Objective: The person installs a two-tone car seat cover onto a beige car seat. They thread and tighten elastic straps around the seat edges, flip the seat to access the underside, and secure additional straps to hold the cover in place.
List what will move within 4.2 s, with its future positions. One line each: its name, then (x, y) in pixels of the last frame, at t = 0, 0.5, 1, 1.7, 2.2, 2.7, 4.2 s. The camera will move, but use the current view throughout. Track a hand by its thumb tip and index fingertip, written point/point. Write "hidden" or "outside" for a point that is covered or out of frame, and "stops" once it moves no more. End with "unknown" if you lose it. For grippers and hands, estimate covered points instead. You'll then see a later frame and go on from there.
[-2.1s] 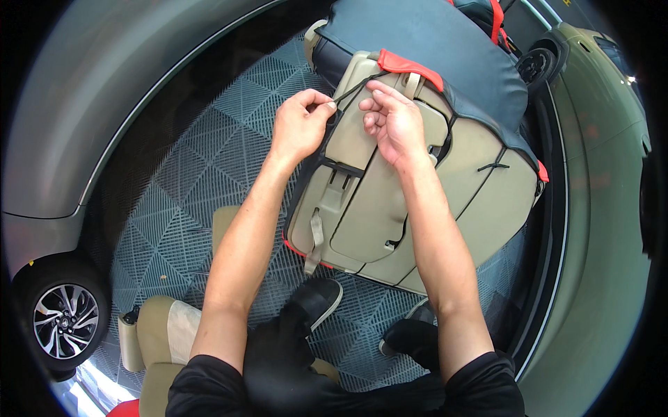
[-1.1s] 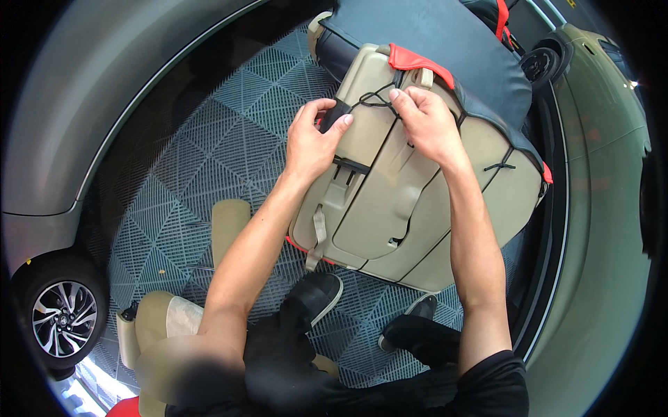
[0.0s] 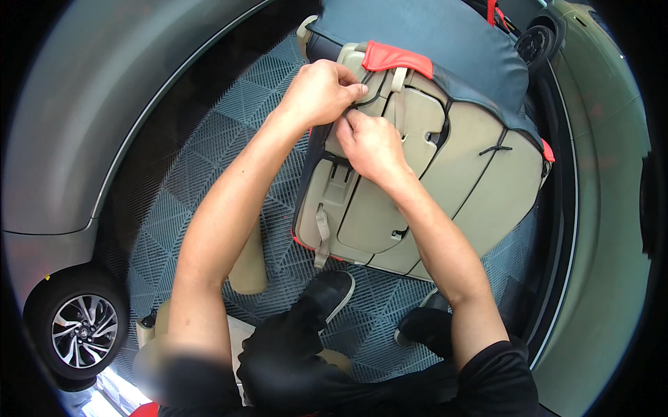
black elastic cord: (360, 103) (350, 107) (353, 101) (347, 86) (350, 89) (347, 91) (362, 96)
left hand: (363, 91)/(351, 83) (358, 93)/(344, 85) (347, 84)/(341, 86) (345, 84)/(341, 87) (348, 82)/(342, 79) (343, 82)/(334, 85) (359, 89)/(351, 87)
right hand: (339, 121)/(350, 130) (328, 129)/(340, 136) (347, 107)/(356, 116) (353, 89)/(354, 93) (351, 89)/(345, 87) (360, 90)/(362, 85) (370, 82)/(370, 85)

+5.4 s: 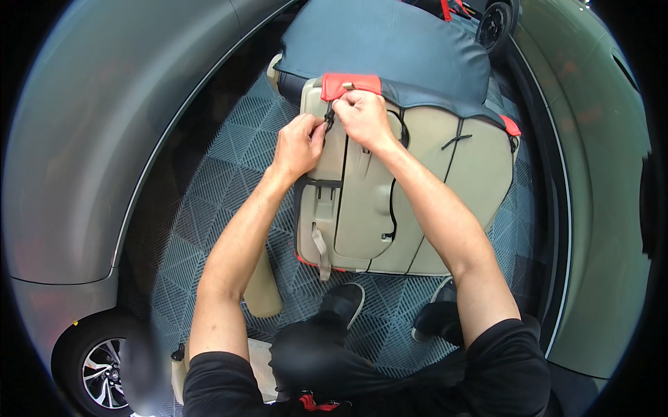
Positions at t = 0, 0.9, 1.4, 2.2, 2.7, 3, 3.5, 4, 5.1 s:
left hand: (324, 125)/(321, 122) (345, 90)/(338, 79) (349, 92)/(342, 77) (352, 104)/(338, 77) (345, 86)/(339, 73) (333, 99)/(335, 81) (340, 87)/(337, 77) (331, 96)/(334, 80) (324, 274)/(326, 275)
right hand: (337, 101)/(340, 111) (367, 93)/(382, 78) (372, 103)/(383, 78) (375, 100)/(387, 79) (374, 100)/(386, 81) (373, 100)/(384, 81) (375, 100)/(385, 81) (369, 98)/(382, 79) (426, 103)/(435, 117)

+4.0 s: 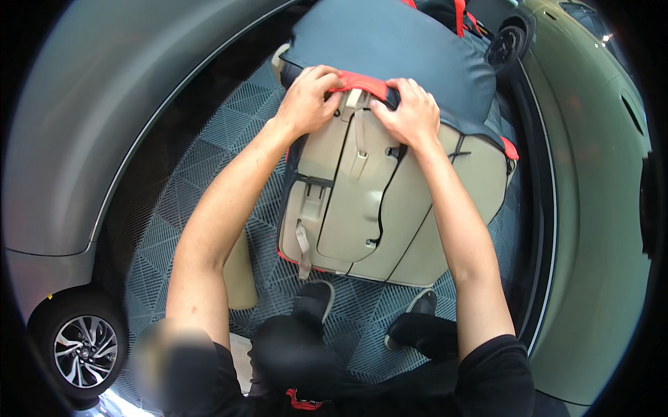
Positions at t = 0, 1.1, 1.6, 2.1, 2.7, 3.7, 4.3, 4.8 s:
beige car seat with red and black cover: (391, 183) (385, 191) (401, 185) (372, 303) (352, 337) (382, 184) (374, 243) (354, 246)
left hand: (337, 95)/(343, 80) (306, 275)/(308, 276) (437, 173)/(403, 214) (398, 329)/(363, 359) outside/(357, 404) (301, 300)/(320, 283) (301, 292)/(322, 275) (392, 258)/(237, 303)
right hand: (375, 104)/(391, 86) (430, 117)/(436, 132) (425, 151)/(433, 159) (459, 197)/(449, 204) (371, 231)/(379, 257) (460, 112)/(456, 99) (518, 308)/(510, 281) (476, 329)/(463, 314)

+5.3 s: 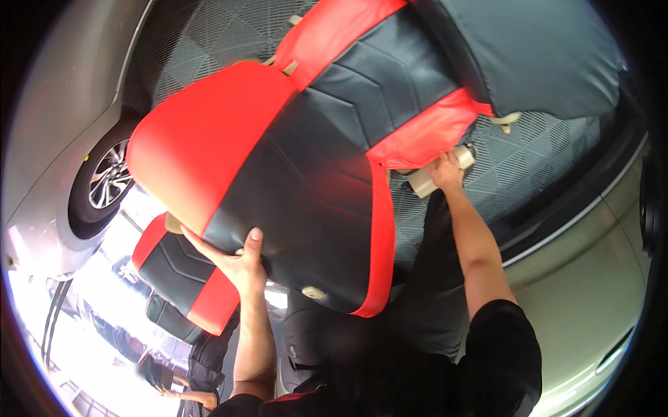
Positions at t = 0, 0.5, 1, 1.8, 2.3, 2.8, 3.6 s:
beige car seat with red and black cover: (313, 162) (281, 149) (274, 144) (272, 140) (314, 141) (327, 130) (323, 138)
left hand: (258, 227)/(184, 224) (256, 244)/(193, 249) (269, 266)/(209, 263) (267, 263)/(203, 255) (261, 223)/(197, 216) (352, 287)/(326, 271) (292, 315)/(285, 311)
right hand: (432, 165)/(442, 150) (304, 82)/(297, 76) (309, 76)/(299, 66) (311, 72)/(304, 55) (434, 219)/(441, 214) (491, 245)/(493, 232) (445, 284)/(443, 277)

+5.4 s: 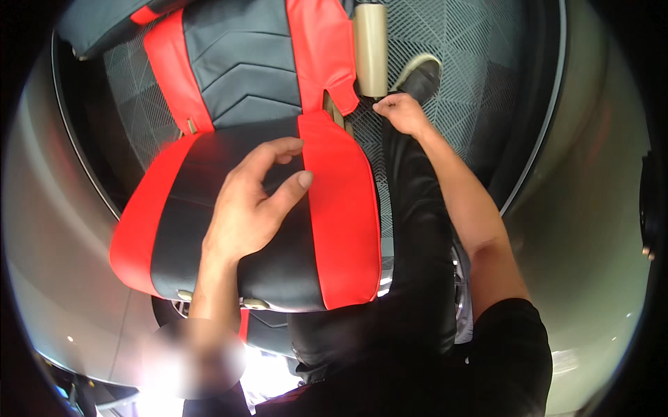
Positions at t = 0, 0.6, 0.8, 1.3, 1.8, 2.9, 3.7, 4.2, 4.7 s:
beige car seat with red and black cover: (250, 151) (250, 151) (250, 151) (251, 140) (247, 140) (254, 144) (250, 133) hidden hidden
flat black cover strap: hidden hidden hidden hidden hidden (343, 94) hidden hidden (370, 61)
left hand: (308, 175)/(299, 144) (288, 281)/(217, 221) (281, 304)/(208, 270) (286, 304)/(221, 293) (288, 296)/(225, 291) (284, 295)/(213, 309) (278, 293)/(198, 321) unknown
right hand: (375, 104)/(378, 105) (347, 107)/(348, 110) (339, 97)/(337, 96) (337, 85)/(329, 78) (371, 47)/(356, 48) (339, 101)/(343, 82) (345, 81)/(348, 63) (357, 100)/(361, 103) (378, 51)/(371, 53)

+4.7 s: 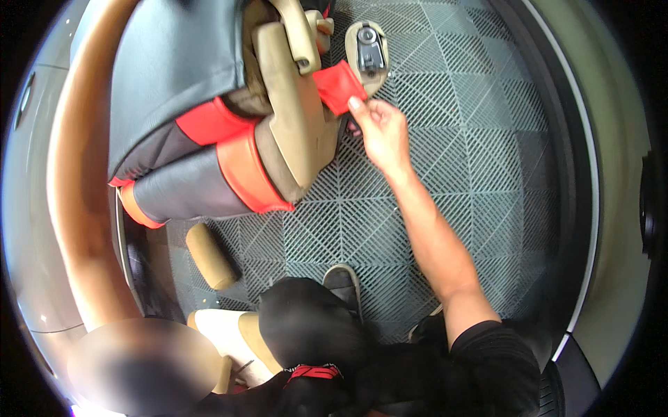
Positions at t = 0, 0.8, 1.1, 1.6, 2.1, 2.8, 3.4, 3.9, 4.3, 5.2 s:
beige car seat with red and black cover: hidden (236, 78) (237, 67) (226, 76) (208, 72) (214, 70) stops
flat black cover strap: (351, 123) (329, 34) (324, 79) (322, 55) (339, 23) (340, 50) (325, 44) (294, 41) (318, 18) (326, 55)
black elastic cord: hidden (235, 69) (235, 69) (235, 69) (235, 69) (235, 69) (235, 69) (257, 55) (259, 53) (250, 75)
right hand: (353, 105)/(353, 116) (336, 46)/(329, 64) (323, 102)/(314, 116) (326, 65)/(317, 76) (327, 14)/(332, 31) (348, 76)/(346, 89) (328, 60)/(306, 45) (272, 61)/(266, 51) outside/(282, 21) (321, 70)/(316, 74)

